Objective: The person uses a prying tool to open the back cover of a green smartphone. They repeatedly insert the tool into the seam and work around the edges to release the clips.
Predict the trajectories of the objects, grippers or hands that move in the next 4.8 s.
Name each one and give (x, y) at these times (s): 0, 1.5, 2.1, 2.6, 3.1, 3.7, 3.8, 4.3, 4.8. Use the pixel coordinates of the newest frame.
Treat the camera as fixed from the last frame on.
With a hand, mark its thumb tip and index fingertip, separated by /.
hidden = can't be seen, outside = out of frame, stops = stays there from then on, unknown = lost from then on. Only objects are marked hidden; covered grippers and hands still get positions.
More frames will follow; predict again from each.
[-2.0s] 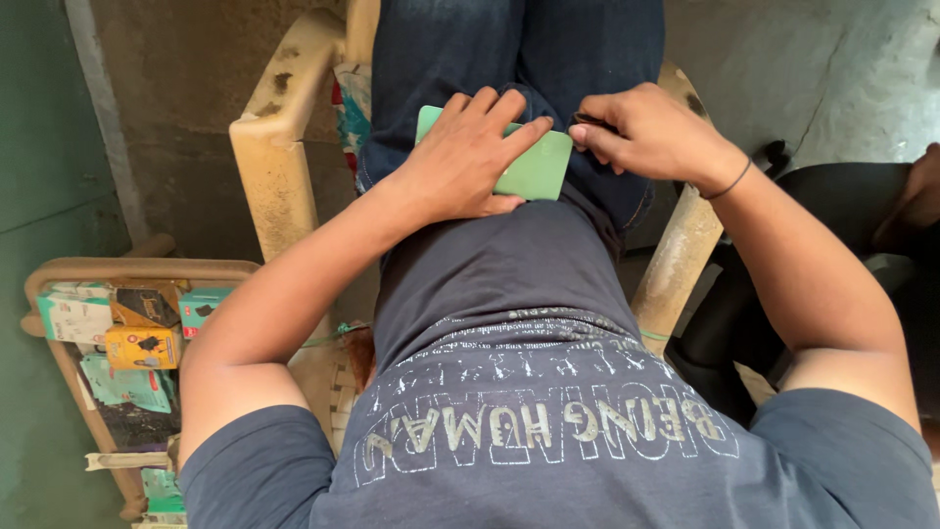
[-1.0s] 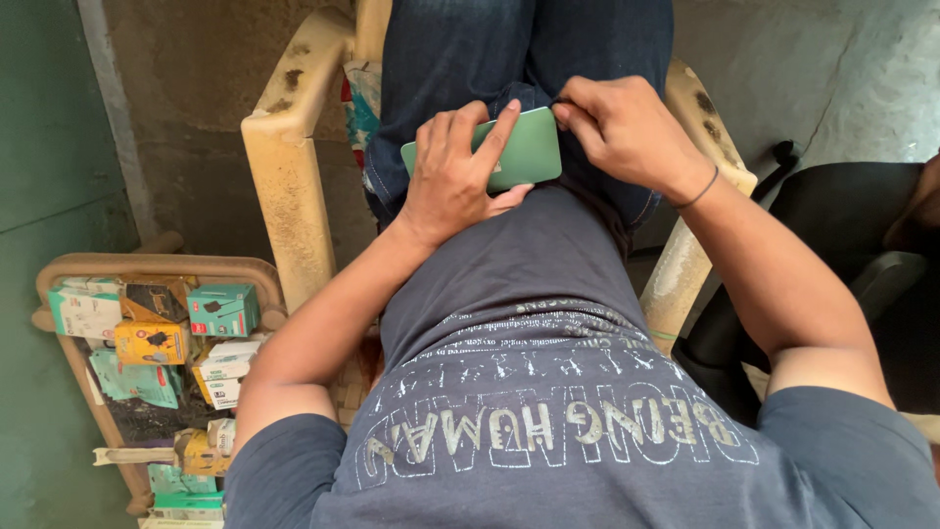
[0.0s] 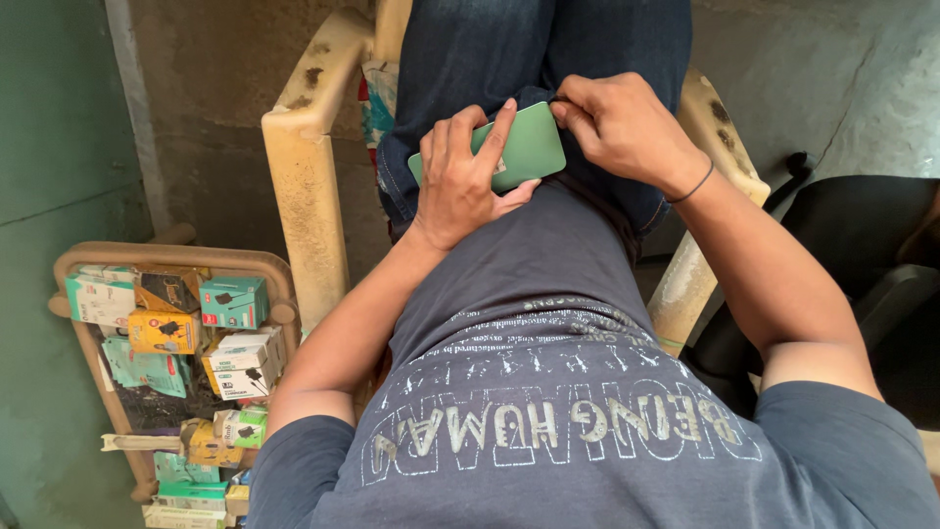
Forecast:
green smartphone: (488, 157) (482, 147) (444, 3) (441, 6) (444, 2) (449, 8) (449, 8) outside outside
small dark prying tool: (558, 97) (557, 116) outside outside outside outside outside (506, 11) outside
left hand: (534, 181)/(512, 103) (527, 170)/(502, 94) (496, 27)/outside (496, 13)/outside (498, 15)/outside (502, 20)/outside (502, 21)/outside (492, 12)/outside (503, 7)/outside
right hand: (557, 109)/(566, 111) (552, 127)/(566, 129) outside outside outside outside outside (502, 21)/(514, 26) outside

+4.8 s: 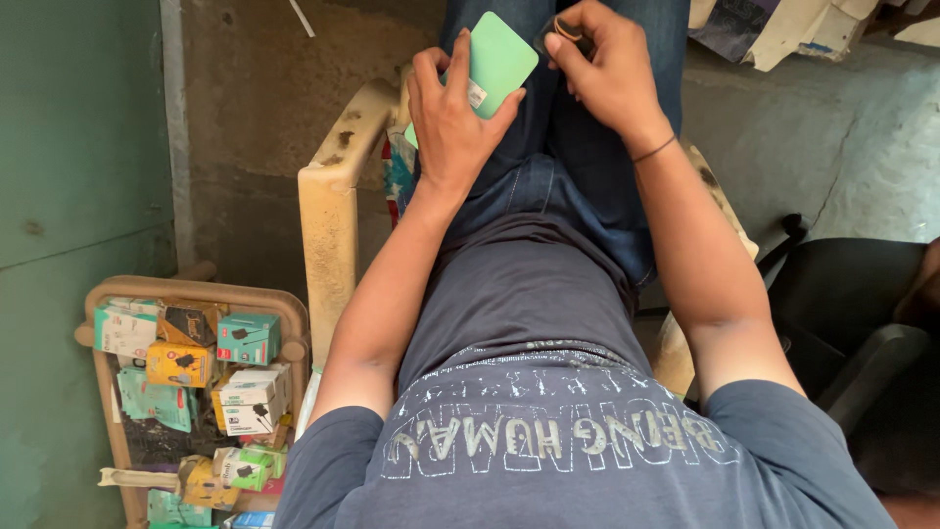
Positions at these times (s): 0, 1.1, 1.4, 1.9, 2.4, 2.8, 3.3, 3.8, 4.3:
green smartphone: (470, 87) (472, 87) (473, 86) (472, 85) (475, 89) (469, 88) (496, 87) (501, 103) (486, 119)
small dark prying tool: (562, 34) (556, 16) hidden hidden hidden (547, 63) (538, 36) (577, 22) (512, 19)
left hand: (516, 95)/(462, 32) (519, 101)/(468, 31) (520, 101)/(468, 30) (520, 101)/(468, 31) (522, 103)/(473, 32) (516, 96)/(464, 30) (522, 110)/(476, 25) (503, 111)/(470, 36) (495, 133)/(445, 55)
right hand: (551, 40)/(558, 45) (532, 10)/(530, 18) unknown

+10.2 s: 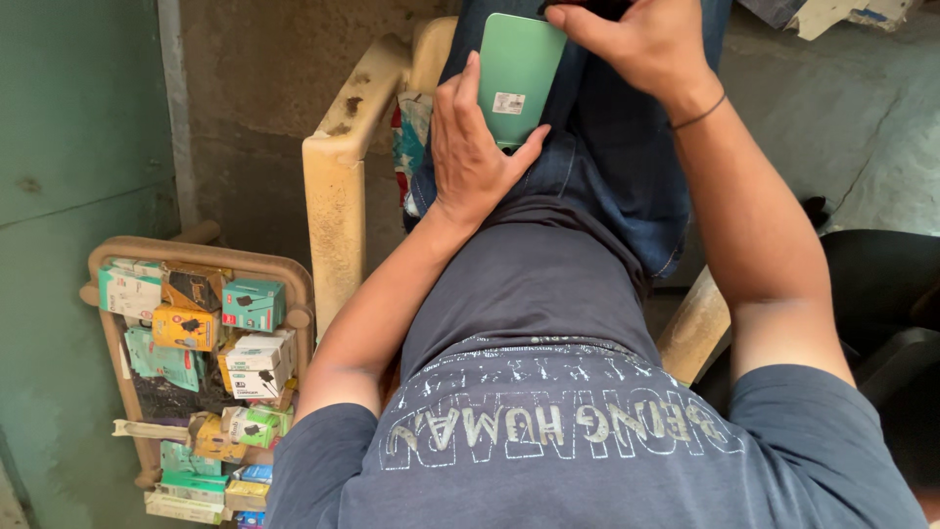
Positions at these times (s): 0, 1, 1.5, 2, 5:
small dark prying tool: hidden (571, 31) (569, 34) (561, 37) (615, 8)
left hand: (542, 126)/(468, 53) (541, 125)/(466, 58) (542, 126)/(466, 57) (540, 125)/(464, 54) (530, 126)/(451, 37)

